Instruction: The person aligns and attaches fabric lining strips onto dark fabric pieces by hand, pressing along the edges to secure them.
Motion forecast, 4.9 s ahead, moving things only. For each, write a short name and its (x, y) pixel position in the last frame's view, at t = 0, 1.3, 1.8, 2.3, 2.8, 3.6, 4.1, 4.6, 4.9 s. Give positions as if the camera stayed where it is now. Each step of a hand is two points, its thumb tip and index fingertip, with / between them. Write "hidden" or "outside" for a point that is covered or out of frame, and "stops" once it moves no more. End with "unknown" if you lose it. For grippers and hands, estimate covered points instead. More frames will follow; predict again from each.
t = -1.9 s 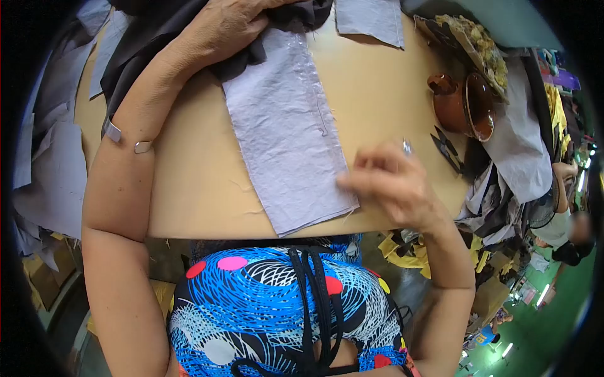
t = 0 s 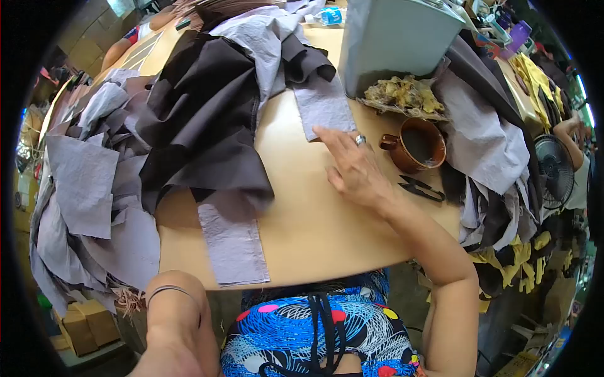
dark fabric piece with lavender lining: (210, 132) (184, 108) (206, 57) (188, 107) (180, 143) (199, 173) (189, 174) (213, 129) (242, 181)
right hand: (330, 166)/(318, 126) (320, 145)/(316, 102) (323, 137)/(324, 101) unknown

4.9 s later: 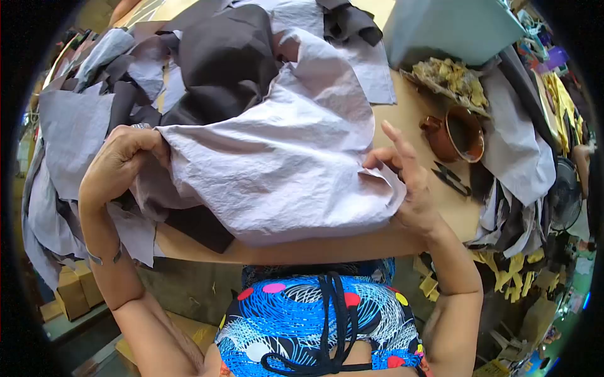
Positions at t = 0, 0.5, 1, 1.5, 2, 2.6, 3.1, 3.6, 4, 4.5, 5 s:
dark fabric piece with lavender lining: (269, 141) (247, 148) (257, 153) (251, 145) (254, 147) (254, 145) (260, 131) (191, 59) (221, 83) (230, 87) (239, 91)
left hand: (140, 160)/(156, 158) (151, 135)/(161, 131) (152, 178)/(166, 177) (130, 177)/(135, 177) (138, 183)/(142, 182) (133, 181)/(138, 180) (113, 197)/(133, 155) unknown
right hand: (368, 182)/(386, 118) (382, 165)/(396, 109) (333, 53)/outside (387, 105)/(380, 43) (344, 73)/(310, 42) (351, 89)/(319, 57) (378, 11)/outside (419, 48)/outside (361, 127)/(363, 69) (341, 159)/(341, 86) (332, 175)/(333, 109)

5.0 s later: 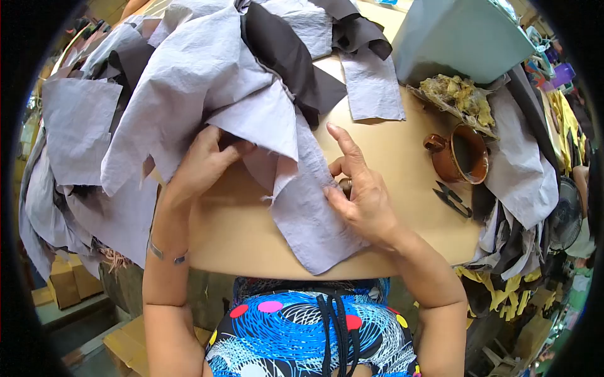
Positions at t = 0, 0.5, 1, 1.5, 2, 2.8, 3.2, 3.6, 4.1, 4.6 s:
dark fabric piece with lavender lining: (241, 99) (244, 101) (238, 93) (239, 95) (250, 80) (246, 102) (238, 106) stops
left hand: (246, 149)/(247, 122) (229, 147)/(227, 134) (266, 125)/(276, 113) (292, 125)/(300, 96) (291, 130)/(295, 81) (288, 127)/(297, 83) (276, 126)/(293, 86) stops
right hand: (331, 191)/(336, 123) (320, 200)/(334, 130) (318, 203)/(331, 133) (316, 208)/(327, 139) (465, 190)/(479, 162) (345, 146)/(324, 127) (312, 121)/(290, 113) (323, 124)/(301, 119) (317, 130)/(298, 122) (322, 141)/(298, 134)

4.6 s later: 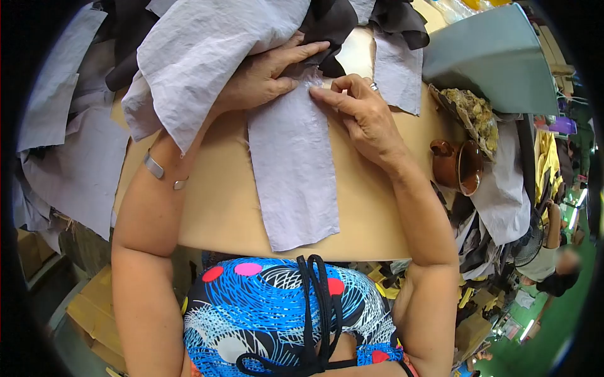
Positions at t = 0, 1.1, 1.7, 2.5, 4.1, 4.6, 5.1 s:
dark fabric piece with lavender lining: (245, 57) (231, 65) (235, 55) (240, 17) outside stops
dark zippered fabric piece with lavender lining: (532, 147) (532, 147) (532, 147) (532, 147) hidden (481, 196) (262, 83)
left hand: (287, 84)/(326, 49) (286, 85)/(320, 45) (293, 84)/(326, 47) (286, 10)/(312, 2) unknown
right hand: (337, 115)/(315, 102) (351, 229)/(329, 218) (354, 229)/(336, 211) (400, 188)/(409, 162) unknown

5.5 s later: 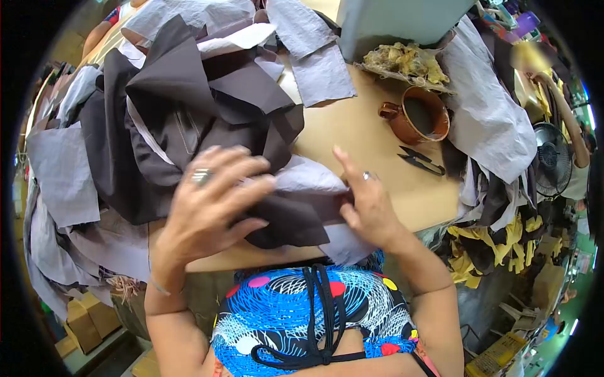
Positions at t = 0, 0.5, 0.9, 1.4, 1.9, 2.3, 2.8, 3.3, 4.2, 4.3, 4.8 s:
dark zippered fabric piece with lavender lining: (203, 137) (197, 138) (184, 144) (176, 140) (193, 153) (195, 153) (194, 158) (193, 159) (187, 162) (187, 164) (194, 162)
left hand: (245, 203)/(252, 181) (266, 215)/(245, 205) (261, 179)/(260, 161) (141, 138)/(158, 99) (256, 204)/(273, 178) (263, 204)/(282, 178) (264, 204)/(282, 179) (261, 208)/(282, 184) (264, 220)/(278, 210) (266, 222)/(273, 213) (264, 226)/(263, 219)
right hand: (346, 200)/(342, 143) (349, 173)/(334, 134) (374, 185)/(345, 140) (354, 71)/(315, 10) (429, 140)/(435, 113) (424, 150)/(434, 117) (424, 150)/(439, 126) (411, 164)/(402, 134) (384, 151)/(378, 130) (375, 159)/(368, 139) (365, 172)/(350, 141)

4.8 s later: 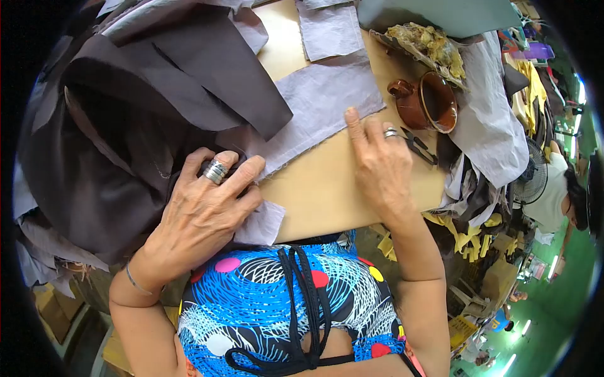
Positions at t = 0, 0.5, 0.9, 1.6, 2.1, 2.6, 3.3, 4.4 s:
dark zippered fabric piece with lavender lining: (160, 118) (157, 120) (161, 119) (156, 126) (156, 131) (162, 131) (158, 140) (137, 137)
left hand: (244, 205)/(244, 196) (240, 204)/(245, 195) (243, 203)/(245, 194) (243, 204)/(244, 194) (241, 205)/(244, 195) (241, 208)/(243, 198) (237, 213)/(238, 203) (203, 220)/(209, 203)
right hand: (363, 148)/(354, 112) (347, 155)/(326, 127) (442, 146)/(449, 112) (423, 170)/(419, 138) (345, 165)/(339, 130) (332, 169)/(316, 133) (300, 184)/(277, 149) (337, 176)/(308, 142)

